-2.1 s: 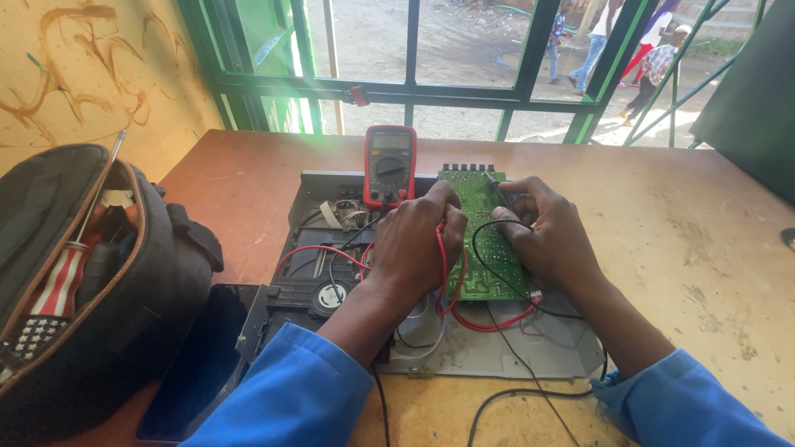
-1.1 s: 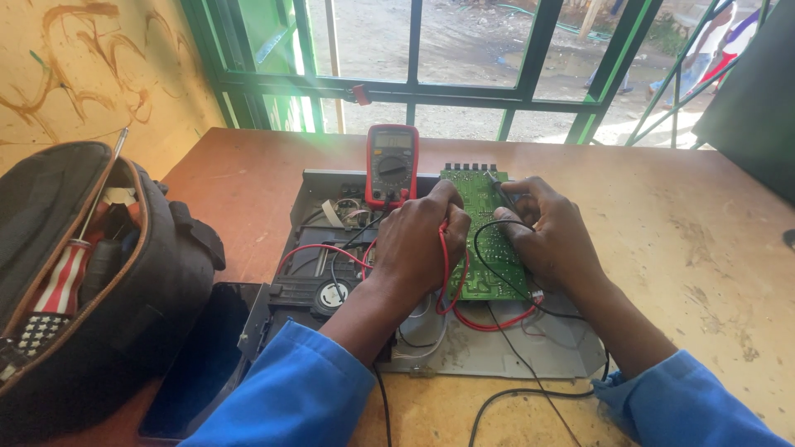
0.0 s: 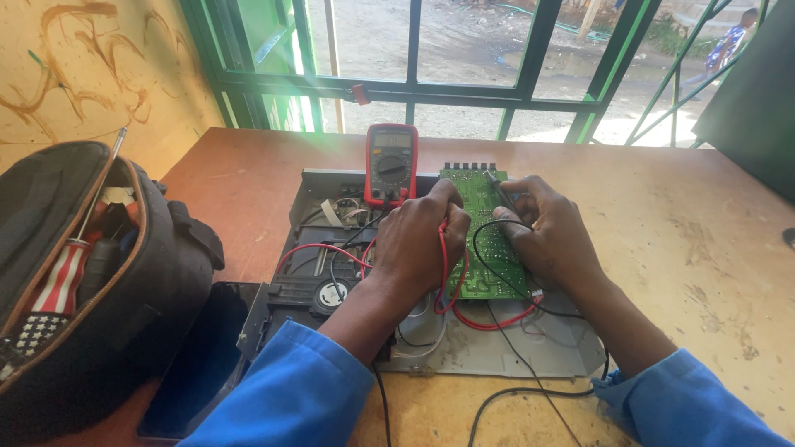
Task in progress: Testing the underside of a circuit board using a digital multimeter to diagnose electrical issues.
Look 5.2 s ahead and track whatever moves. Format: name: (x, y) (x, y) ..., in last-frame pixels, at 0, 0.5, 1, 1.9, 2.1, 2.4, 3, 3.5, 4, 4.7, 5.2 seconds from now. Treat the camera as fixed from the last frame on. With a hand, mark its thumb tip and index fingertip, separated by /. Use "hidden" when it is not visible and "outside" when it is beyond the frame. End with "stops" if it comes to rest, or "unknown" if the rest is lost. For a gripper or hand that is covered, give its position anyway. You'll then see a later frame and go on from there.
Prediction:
red multimeter probe: (442, 227) (442, 227) (443, 227) (443, 225) (442, 227) (441, 226) (439, 224) (438, 218) (433, 187) (445, 192) (449, 232)
left hand: (453, 213)/(459, 216) (453, 212)/(460, 215) (453, 213)/(459, 216) (456, 213)/(460, 216) (455, 212)/(460, 215) (455, 213)/(461, 214) (455, 213)/(452, 212) (454, 209)/(461, 208) (443, 186)/(439, 176) (462, 199)/(449, 185) (451, 219)/(454, 195)
right hand: (497, 215)/(499, 188) (496, 214)/(498, 186) (497, 214)/(499, 187) (495, 215)/(499, 187) (497, 215)/(500, 188) (496, 215)/(498, 187) (498, 215)/(500, 187) (497, 214)/(499, 187) (513, 204)/(509, 187) (508, 210)/(506, 189) (508, 209)/(510, 189)

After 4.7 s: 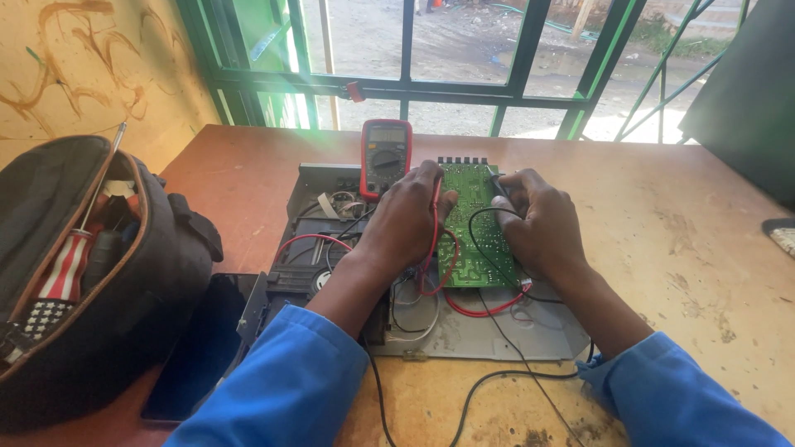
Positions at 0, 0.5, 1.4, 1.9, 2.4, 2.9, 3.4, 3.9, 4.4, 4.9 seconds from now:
red multimeter probe: (439, 186) (442, 224) stops
left hand: (455, 193)/(443, 180) (444, 212)/(447, 189) (433, 204)/(439, 177) stops

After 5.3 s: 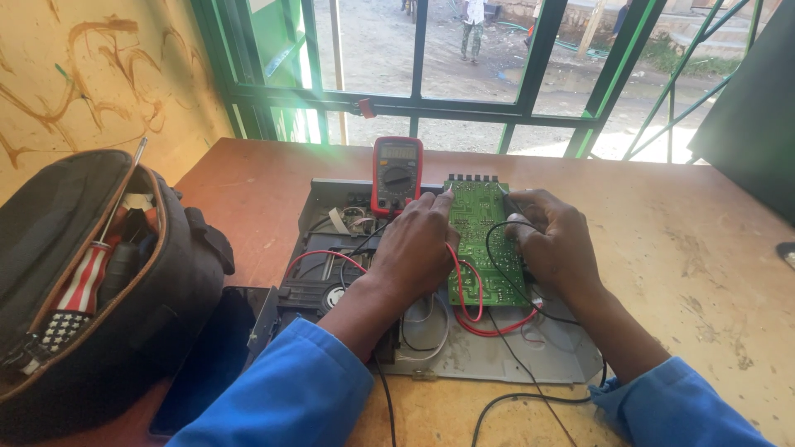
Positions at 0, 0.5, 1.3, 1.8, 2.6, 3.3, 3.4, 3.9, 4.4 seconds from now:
left hand: (445, 224)/(449, 193) (447, 229)/(450, 197) (448, 225)/(451, 195) (453, 227)/(452, 195) (454, 223)/(452, 193) (463, 215)/(453, 191) (461, 215)/(451, 191) stops
right hand: (512, 221)/(508, 197) (517, 212)/(509, 200) (501, 220)/(504, 198) (502, 223)/(503, 199) (498, 208)/(505, 194) (496, 205)/(506, 194) (495, 206)/(507, 195) (496, 208)/(506, 195) (504, 206)/(511, 197)

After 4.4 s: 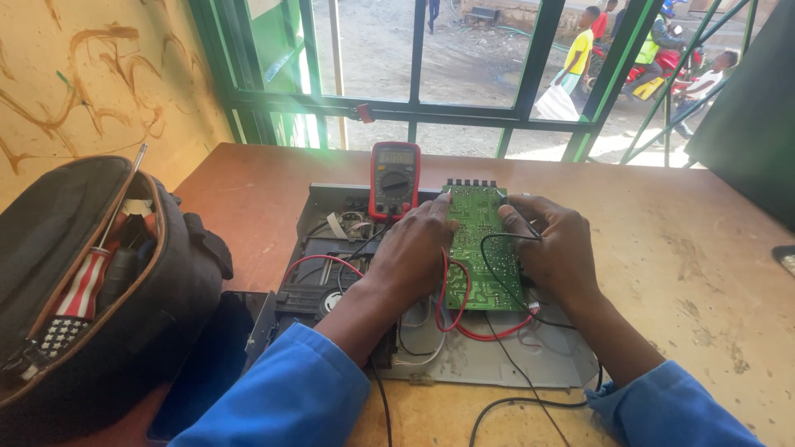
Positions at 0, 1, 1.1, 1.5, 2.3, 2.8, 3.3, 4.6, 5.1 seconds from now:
black multimeter probe: (513, 211) (509, 207) (510, 207) (508, 205) (507, 205) (508, 205) (508, 208) (523, 212) (531, 211)
red multimeter probe: (446, 252) (444, 253) (445, 253) (445, 252) (446, 253) (446, 253) (445, 252) (456, 234) (445, 225)
left hand: (454, 221)/(448, 194) (451, 221)/(446, 193) (451, 221)/(446, 193) (452, 222)/(448, 194) (453, 222)/(448, 192) (455, 225)/(449, 194) (455, 226)/(448, 194) (470, 234)/(471, 233) (459, 227)/(463, 230)
right hand: (500, 210)/(507, 201) (507, 213)/(505, 203) (507, 212)/(504, 202) (504, 212)/(501, 202) (505, 212)/(503, 201) (502, 214)/(503, 202) (504, 216)/(504, 202) (525, 202)/(511, 213) (516, 205)/(510, 214)

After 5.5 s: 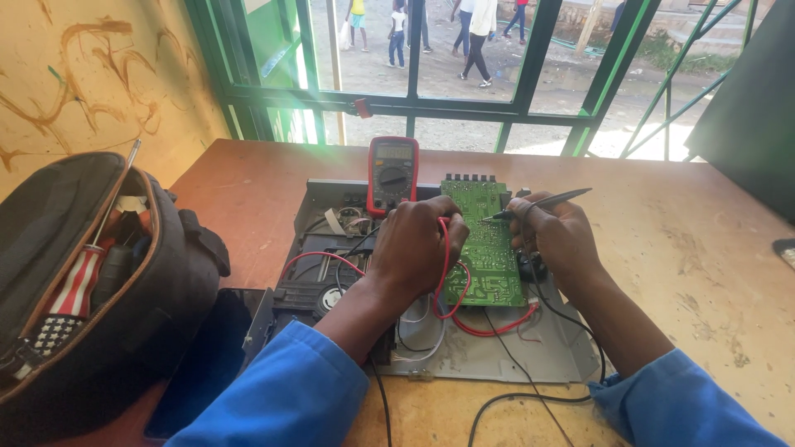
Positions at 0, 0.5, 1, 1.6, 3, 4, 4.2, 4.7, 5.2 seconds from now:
black multimeter probe: (529, 206) (528, 207) (528, 207) (519, 208) (513, 219) stops
right hand: (515, 202)/(508, 214) (516, 203)/(509, 213) (515, 202)/(508, 214) (505, 203)/(501, 204) (500, 216)/(495, 214) stops

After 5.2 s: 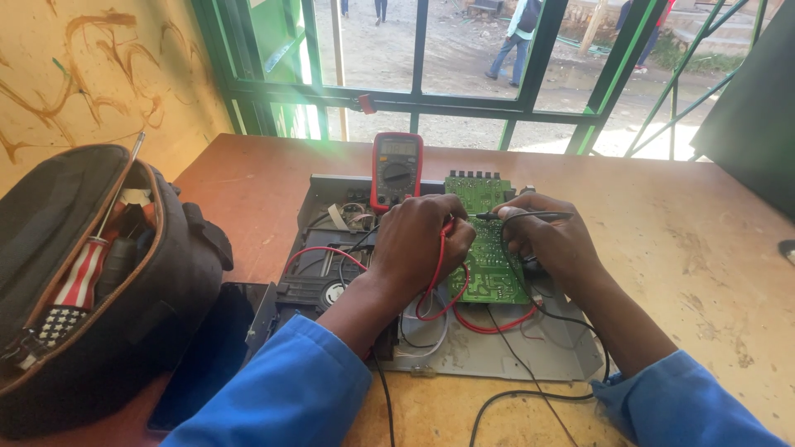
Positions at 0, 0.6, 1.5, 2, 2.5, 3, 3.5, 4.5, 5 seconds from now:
left hand: (461, 229)/(469, 227) (461, 228)/(469, 228) (455, 229)/(454, 229) (461, 232)/(455, 234) stops

